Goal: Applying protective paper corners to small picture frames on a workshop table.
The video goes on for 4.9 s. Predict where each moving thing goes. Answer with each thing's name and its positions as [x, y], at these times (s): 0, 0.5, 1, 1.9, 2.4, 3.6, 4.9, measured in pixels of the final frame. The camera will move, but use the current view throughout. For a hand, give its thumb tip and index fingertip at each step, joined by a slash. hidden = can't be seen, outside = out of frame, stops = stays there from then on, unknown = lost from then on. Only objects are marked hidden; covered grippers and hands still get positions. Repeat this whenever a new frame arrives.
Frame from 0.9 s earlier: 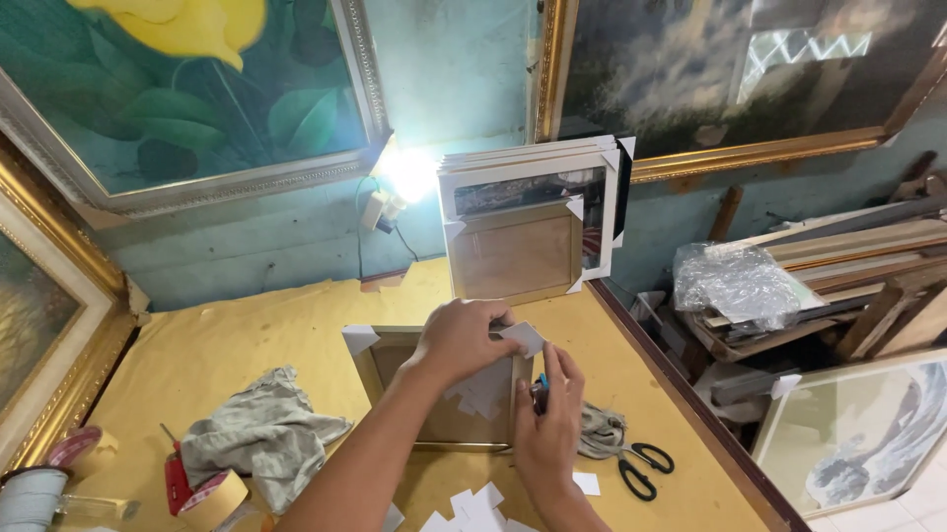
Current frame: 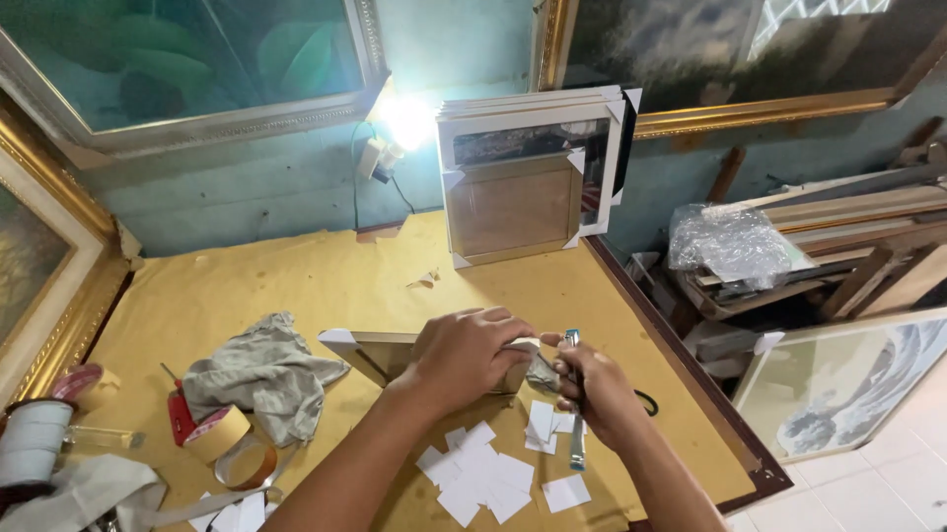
small gold picture frame: [422, 362] [426, 418] [427, 434] [427, 431] [421, 407] [420, 372] [398, 380]
metal stapler with blue tip: [574, 396] [561, 422] [549, 449] [549, 445] [562, 399] [560, 327] [525, 367]
white paper corner: [524, 344] [543, 429] [537, 461] [536, 454] [522, 412] [520, 371] [502, 388]
left hand: [534, 352]/[534, 338] [517, 438]/[527, 420] [509, 472]/[531, 449] [514, 461]/[529, 443] [513, 422]/[513, 404] [523, 378]/[508, 364] [494, 395]/[489, 374]
right hand: [563, 349]/[543, 340] [552, 448]/[540, 390] [550, 475]/[536, 422] [546, 460]/[540, 416] [547, 428]/[532, 376] [562, 325]/[565, 346] [516, 400]/[508, 349]

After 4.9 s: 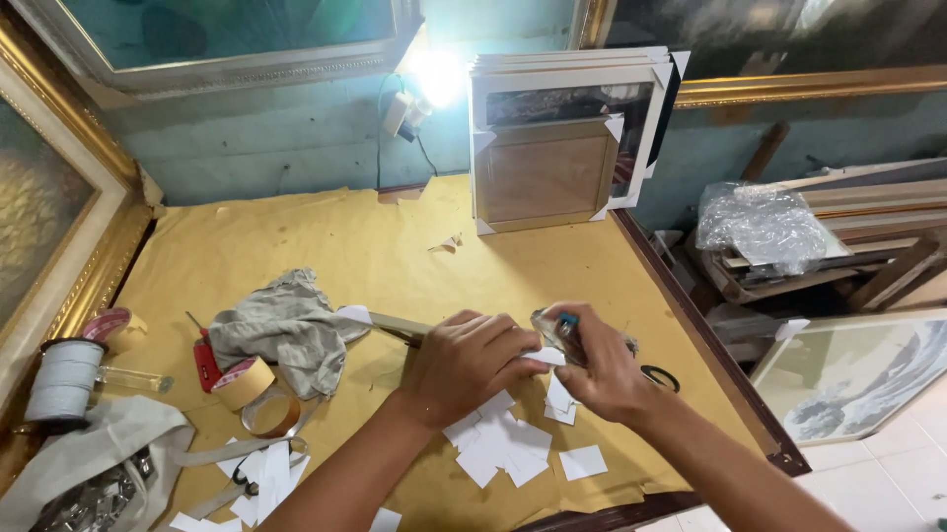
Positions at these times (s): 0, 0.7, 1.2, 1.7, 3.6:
small gold picture frame: [440, 341] [458, 289] [590, 240] [589, 206] [552, 186]
metal stapler with blue tip: [570, 337] [571, 398] stops
white paper corner: [546, 356] [537, 219] [696, 223] [668, 193] [624, 125]
left hand: [542, 362]/[535, 341] [423, 272]/[357, 240] [488, 234]/[485, 252] [498, 209]/[497, 219] [420, 401]/[410, 379]
right hand: [555, 369]/[548, 318] [534, 301]/[541, 314] [604, 247]/[613, 255] [579, 196]/[595, 211] [627, 396]/[616, 404]

